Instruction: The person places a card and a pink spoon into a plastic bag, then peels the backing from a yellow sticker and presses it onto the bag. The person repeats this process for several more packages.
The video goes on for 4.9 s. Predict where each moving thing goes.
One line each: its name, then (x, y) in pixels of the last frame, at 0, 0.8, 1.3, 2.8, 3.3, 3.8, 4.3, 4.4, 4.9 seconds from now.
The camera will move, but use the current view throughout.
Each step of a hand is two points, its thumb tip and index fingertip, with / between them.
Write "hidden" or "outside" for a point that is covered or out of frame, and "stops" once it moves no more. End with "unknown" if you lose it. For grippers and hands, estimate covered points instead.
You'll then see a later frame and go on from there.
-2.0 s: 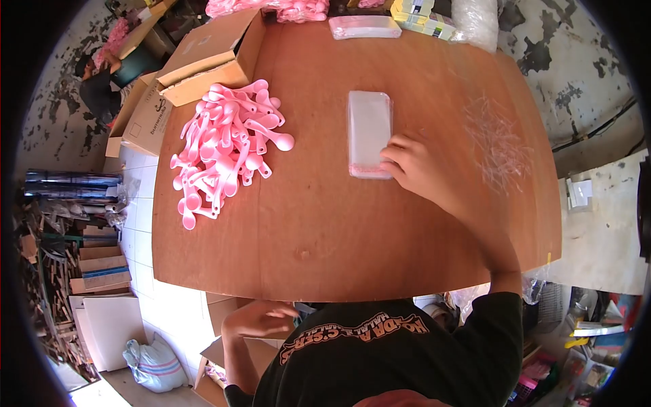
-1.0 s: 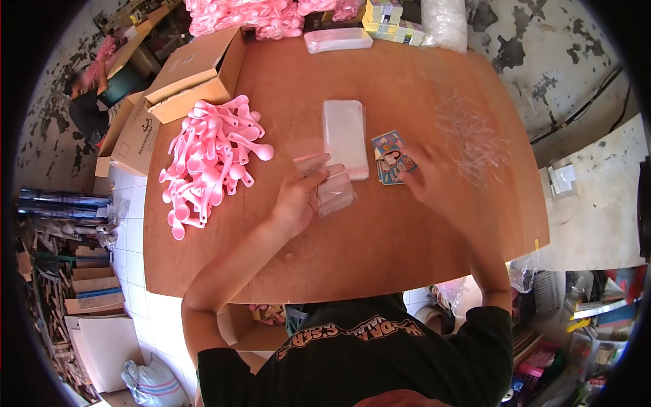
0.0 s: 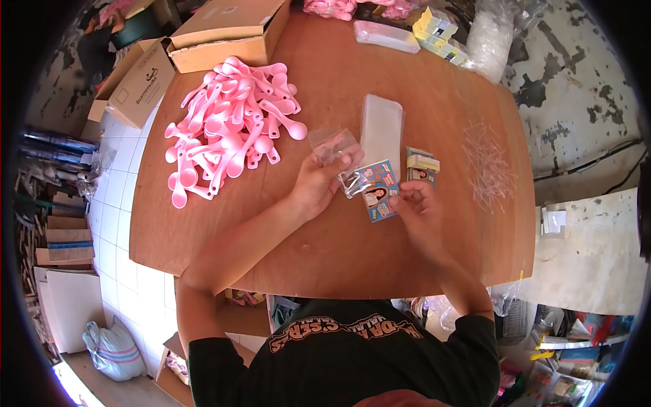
clear plastic bag: (341, 163) (340, 157) (345, 158) (358, 169) (352, 173) (351, 177) (355, 184) stops
blue printed card with yellow back: (379, 190) (361, 188) (359, 191) (358, 174) (360, 181) (350, 174) stops
left hand: (348, 155)/(343, 136) (343, 154)/(338, 135) (346, 156)/(343, 137) (369, 182)/(375, 165) (363, 177)/(372, 162) (349, 161)/(363, 152) (361, 176)/(374, 167) (363, 179)/(376, 170) (365, 182)/(376, 163)
right hand: (393, 200)/(400, 185) (374, 199)/(379, 192) (373, 202)/(378, 194) (381, 195)/(378, 190) (377, 196)/(368, 190) (370, 202)/(365, 198) (369, 205)/(364, 197) (368, 205)/(364, 198) (377, 200)/(381, 192)

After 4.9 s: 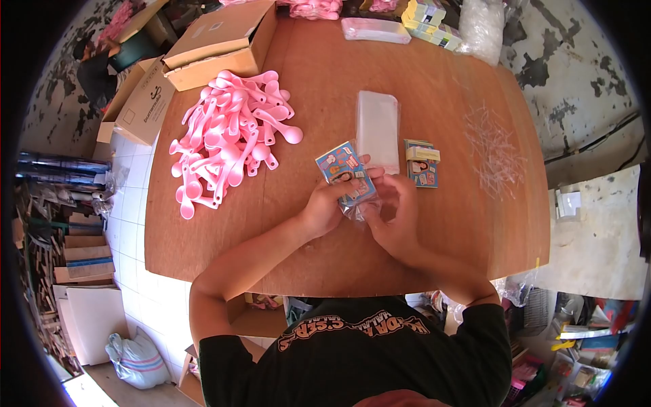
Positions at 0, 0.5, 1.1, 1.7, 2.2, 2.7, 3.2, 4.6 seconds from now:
clear plastic bag: (349, 183) (334, 195) (341, 210) (326, 176) (324, 173) (322, 172) (333, 170) (366, 222)
blue printed card with yellow back: (346, 175) (334, 170) (342, 189) (315, 152) (311, 151) (309, 152) (324, 157) (355, 241)
pink plastic spoon: (280, 126) (280, 126) (278, 130) (381, 176) (368, 230) (350, 208) (349, 183) (366, 218)
left hand: (358, 179)/(369, 159) (334, 163)/(349, 163) (351, 176)/(363, 171) (317, 138)/(328, 137) (310, 132)/(319, 137) (300, 131)/(320, 136) (316, 147)/(348, 150) (371, 192)/(384, 184)
right hand: (372, 197)/(376, 188) (342, 229)/(335, 233) (268, 119)/(268, 112) (387, 172)/(384, 135) (399, 247)/(392, 240) (377, 226)/(371, 224) (372, 199)/(368, 195) (386, 171)/(387, 164)

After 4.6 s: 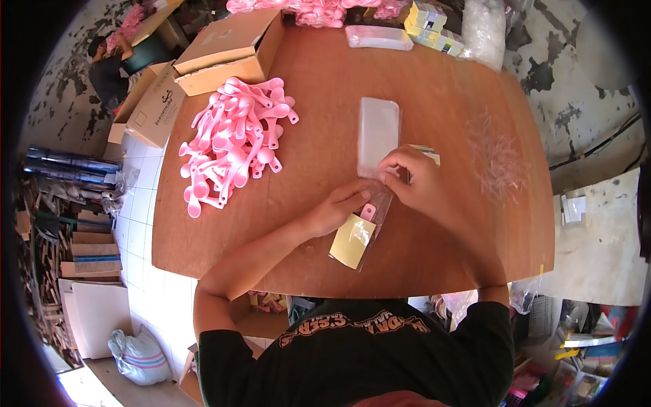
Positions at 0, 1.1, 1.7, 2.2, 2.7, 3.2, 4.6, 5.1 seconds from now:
clear plastic bag: (363, 224) (360, 220) (359, 230) (363, 230) (368, 217) (367, 218) (355, 199) (353, 208)
blue printed card with yellow back: (352, 241) (346, 238) (346, 245) (349, 250) (358, 237) (357, 239) (351, 221) (351, 228)
pink plastic spoon: (363, 220) (363, 219) (367, 227) (365, 230) (369, 217) (369, 218) (364, 202) (360, 208)
thin clear adhesive backing strip: hidden hidden hidden (395, 188) (500, 107) (500, 100) hidden hidden
left hand: (368, 194)/(382, 187) (368, 192)/(381, 182) (370, 211)/(381, 201) (367, 212)/(383, 195) (369, 198)/(383, 177) (365, 195)/(378, 174) (357, 215)/(353, 187) (352, 206)/(349, 187)
right hand: (382, 174)/(384, 167) (387, 178)/(389, 172) (388, 196)/(388, 192) (402, 173)/(404, 175) (504, 94)/(506, 95) (504, 92)/(501, 85) (384, 172)/(373, 165) (369, 200)/(363, 199)

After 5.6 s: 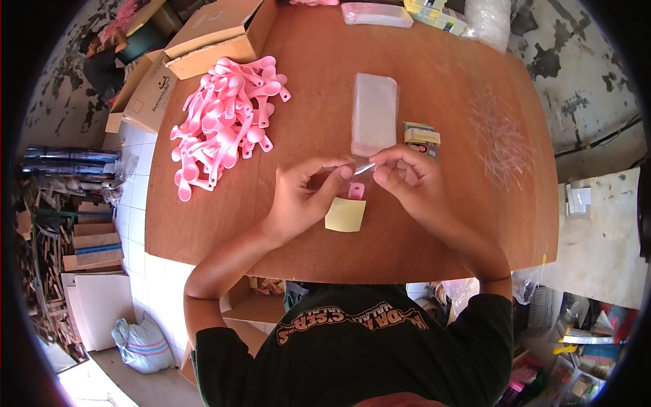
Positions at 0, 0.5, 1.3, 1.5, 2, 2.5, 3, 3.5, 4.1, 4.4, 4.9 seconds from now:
clear plastic bag: (349, 193) (356, 194) (349, 197) (349, 197) (349, 202) (349, 203) (348, 204) (347, 198) (348, 198) (340, 222) (251, 304)
blue printed card with yellow back: (346, 214) (354, 213) (349, 209) (349, 208) (347, 209) (347, 211) (347, 212) (346, 205) (346, 204) (338, 230) (252, 305)
pink plastic spoon: (354, 197) (365, 198) (359, 188) (359, 186) (357, 186) (356, 188) (356, 188) (355, 182) (357, 182) (352, 205) hidden
left hand: (344, 171)/(348, 162) (334, 171)/(344, 166) (334, 179)/(336, 170) (331, 178)/(333, 172) (323, 179)/(331, 173) (320, 183)/(332, 180) (327, 187)/(333, 180) (330, 186)/(332, 165) (342, 197)/(341, 163) (331, 219)/(331, 209) (250, 305)/(247, 296)
right hand: (376, 174)/(373, 165) (387, 166)/(384, 165) (364, 178)/(357, 173) (368, 175)/(359, 167) (372, 179)/(365, 181) (374, 180)/(365, 182) (369, 190)/(366, 185) (368, 190)/(364, 180) (358, 194)/(359, 179) (362, 221)/(358, 210) (372, 190)/(368, 186)

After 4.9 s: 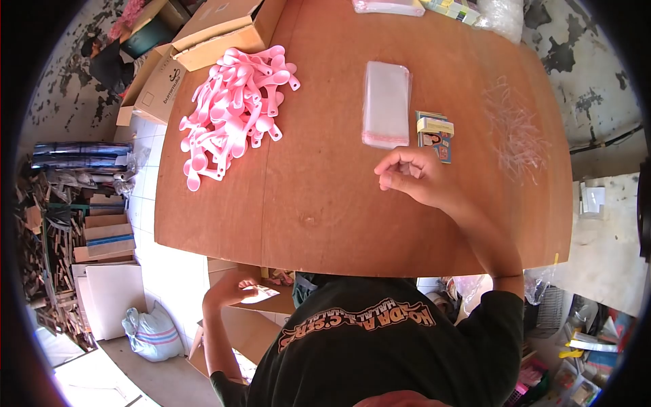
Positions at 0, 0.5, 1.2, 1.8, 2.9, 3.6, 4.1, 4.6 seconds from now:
clear plastic bag: (387, 105) (387, 105) (387, 105) (376, 108) (348, 163) (357, 179) (368, 187) (352, 213)
blue printed card with yellow back: (434, 139) (434, 139) hidden hidden (420, 144) (373, 184) (364, 198) (333, 230)
left hand: (257, 295)/(255, 286) (279, 284)/(287, 279) (357, 152)/(365, 144) (374, 143)/(379, 125) (347, 153)/(353, 136) (372, 189)/(383, 157) (375, 176)/(388, 157) (373, 189)/(387, 166)
right hand: (382, 180)/(378, 176) (387, 140)/(387, 136) (389, 124)/(389, 116) (380, 146)/(383, 142) (452, 154)/(451, 145) (399, 170)/(399, 163) (390, 185)/(384, 171) (378, 211)/(374, 199)

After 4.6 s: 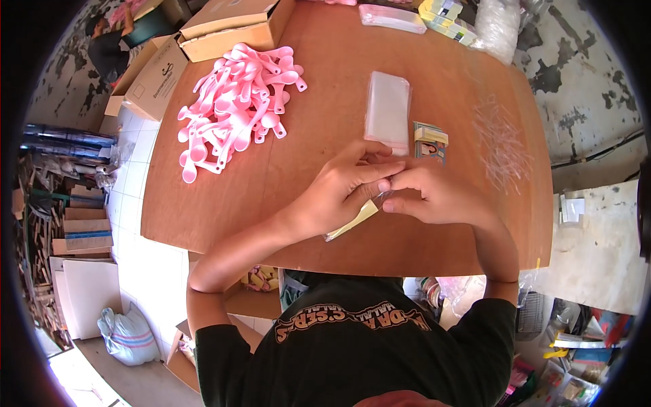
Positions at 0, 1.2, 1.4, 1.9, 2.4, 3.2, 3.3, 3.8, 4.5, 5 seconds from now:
clear plastic bag: (361, 209) (248, 181) (249, 183) (251, 175) (258, 176) (300, 174) (299, 172) (322, 159) (393, 171) (409, 212)
blue printed card with yellow back: (352, 220) (223, 173) (224, 174) (223, 169) (228, 167) (277, 161) (272, 160) (294, 153) (351, 198) (394, 233)
pink plastic spoon: (279, 98) (279, 98) (277, 97) (336, 148) (338, 181) (328, 175) (327, 173) (339, 162) (383, 188) (415, 210)
left hand: (388, 184)/(400, 164) (224, 160)/(241, 155) (229, 165)/(242, 155) (223, 160)/(231, 146) (241, 159)/(248, 141) (299, 155)/(308, 145) (301, 154)/(307, 142) (329, 159)/(341, 143) (398, 169)/(398, 139) (412, 187)/(421, 180)
right hand: (389, 206)/(384, 195) (308, 153)/(303, 146) (282, 107)/(291, 101) (373, 148)/(362, 146) (379, 178)/(365, 177) (368, 178)/(354, 153) (369, 181)/(355, 159) (377, 176)/(367, 173) (414, 146)/(420, 148) (428, 178)/(434, 172)

